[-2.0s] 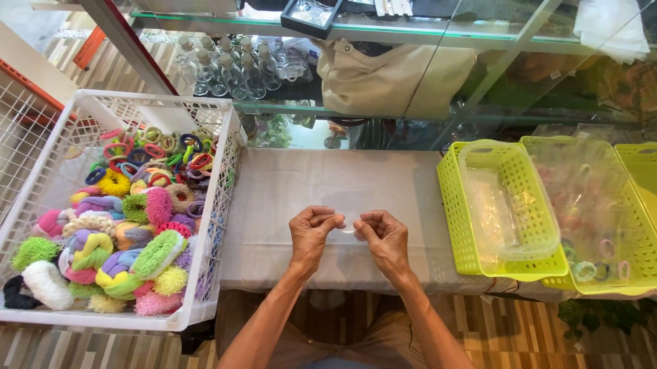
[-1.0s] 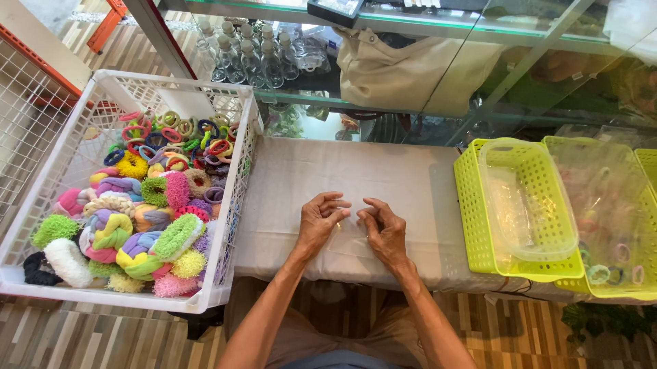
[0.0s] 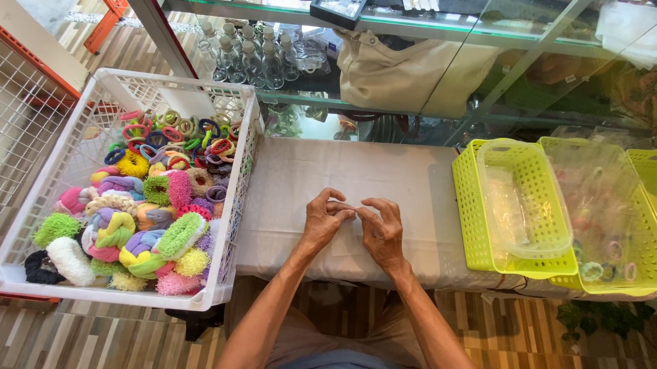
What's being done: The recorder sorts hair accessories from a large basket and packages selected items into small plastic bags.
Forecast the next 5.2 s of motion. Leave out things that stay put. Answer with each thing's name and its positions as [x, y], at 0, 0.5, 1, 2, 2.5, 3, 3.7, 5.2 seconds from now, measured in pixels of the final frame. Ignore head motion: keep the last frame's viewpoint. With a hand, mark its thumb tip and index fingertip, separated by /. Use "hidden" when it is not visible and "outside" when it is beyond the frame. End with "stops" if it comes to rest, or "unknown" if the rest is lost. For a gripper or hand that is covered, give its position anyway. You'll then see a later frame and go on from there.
left hand: [351, 210]/[345, 200] [352, 210]/[347, 202] [344, 211]/[346, 202] [349, 223]/[356, 194] [344, 207]/[344, 199] [327, 212]/[322, 197] [181, 153]/[179, 152] [215, 143]/[215, 142]

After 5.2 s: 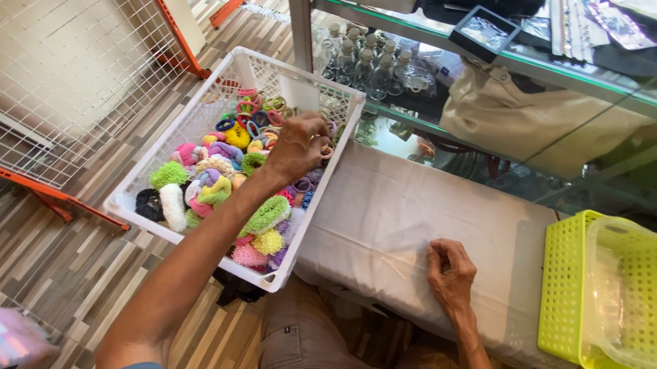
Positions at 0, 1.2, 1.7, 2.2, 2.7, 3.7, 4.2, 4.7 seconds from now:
small clear plastic bag: [419, 249] [435, 243] [428, 242] [428, 243] [426, 240] [429, 246] [444, 242] [444, 240]
lavender hair tie: hidden [458, 243] [446, 250] [450, 261] [434, 237] [446, 247] [460, 241] [459, 243]
left hand: [324, 138]/[325, 136] [445, 244]/[455, 241] [437, 256]/[435, 254] [438, 268]/[444, 263] [425, 239]/[433, 235] [430, 236]/[426, 228] [431, 238]/[434, 233] [428, 232]/[433, 227]
right hand: [431, 247]/[434, 244] [441, 243]/[445, 239] [445, 245]/[447, 237] [445, 242]/[449, 238] [436, 246]/[442, 237] [449, 244]/[452, 239] [464, 241]/[463, 240] [462, 244]/[464, 249]

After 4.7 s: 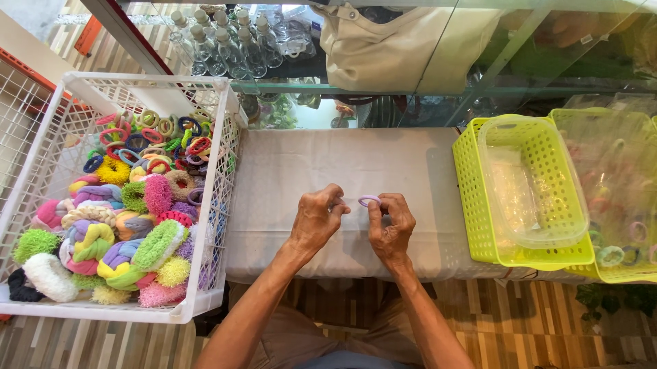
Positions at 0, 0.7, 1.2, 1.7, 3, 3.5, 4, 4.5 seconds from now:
lavender hair tie: [370, 202] [366, 200] [359, 204] [353, 200] [352, 206] [360, 220] [363, 216] [360, 199]
left hand: [339, 202]/[341, 196] [344, 203]/[345, 198] [350, 206]/[346, 203] [352, 201]/[353, 196] [353, 207]/[354, 196] [349, 219]/[344, 216] [331, 201]/[329, 182] [340, 207]/[348, 199]
right hand: [372, 201]/[376, 206] [371, 200]/[371, 183] [366, 203]/[368, 190] [362, 206]/[360, 197] [363, 205]/[365, 202] [362, 200]/[365, 198] [377, 202]/[380, 198] [350, 223]/[353, 211]

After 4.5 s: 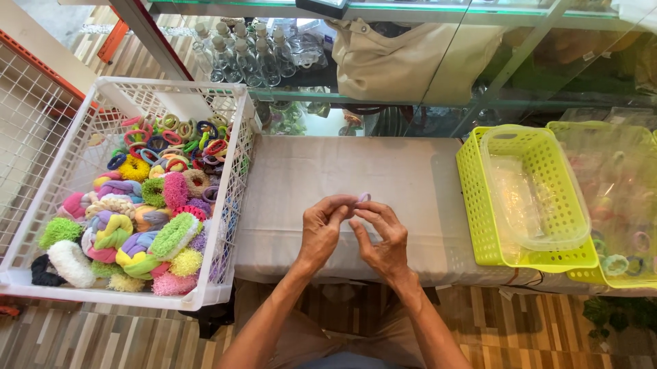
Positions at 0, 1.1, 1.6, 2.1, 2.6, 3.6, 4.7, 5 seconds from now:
small clear plastic bag: [358, 203] [358, 211] [360, 210] [359, 208] [377, 195] [555, 194] hidden hidden
lavender hair tie: [363, 199] [358, 214] [361, 213] [361, 213] [381, 206] [555, 198] hidden hidden
left hand: [344, 206]/[353, 199] [352, 207]/[348, 196] [349, 207]/[347, 199] [349, 207]/[347, 198] [345, 204]/[346, 198] [347, 204]/[346, 195] [334, 201]/[333, 195] [336, 201]/[334, 194]
right hand: [354, 221]/[357, 209] [366, 211]/[367, 209] [370, 209]/[371, 206] [370, 208]/[371, 205] [394, 202]/[394, 200] [584, 197]/[585, 193] [591, 244]/[633, 222] [566, 254]/[610, 220]

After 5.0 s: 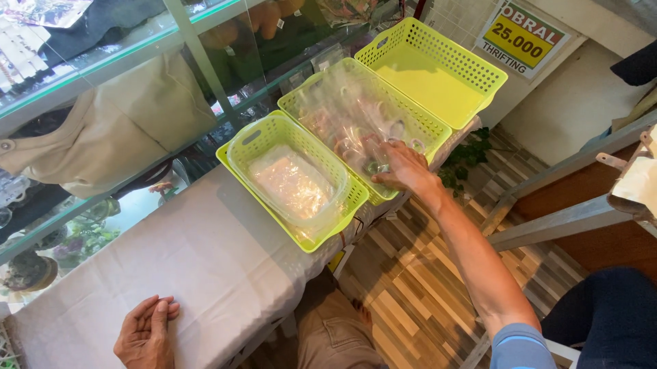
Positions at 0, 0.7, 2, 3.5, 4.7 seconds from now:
small clear plastic bag: hidden hidden [290, 164] [187, 299] [177, 306]
left hand: [162, 304]/[156, 299] [165, 305]/[161, 298] [167, 307]/[163, 298] [172, 299]/[164, 291] [177, 297]/[165, 288]
right hand: [372, 184]/[378, 137] [365, 144]/[370, 130] [298, 160]/[295, 154] [181, 305]/[185, 268] [180, 297]/[168, 294]

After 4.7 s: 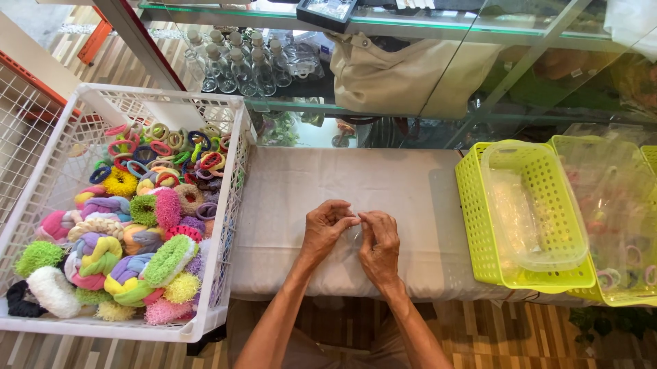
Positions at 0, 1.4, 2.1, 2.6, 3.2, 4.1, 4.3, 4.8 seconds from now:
small clear plastic bag: [354, 225] [356, 220] [359, 218] [354, 216] [332, 219] [312, 219] stops
left hand: [354, 219]/[350, 206] [354, 217]/[353, 213] [353, 216]/[353, 210] [346, 233]/[349, 202] [342, 221]/[337, 198] [330, 217]/[317, 200] [328, 214]/[317, 206] [322, 212]/[317, 209]
right hand: [365, 223]/[362, 214] [364, 220]/[368, 219] [365, 222]/[361, 218] [355, 231]/[352, 229] [343, 231]/[359, 206] [329, 190]/[333, 182] [265, 171]/[269, 165] [201, 168]/[205, 165]

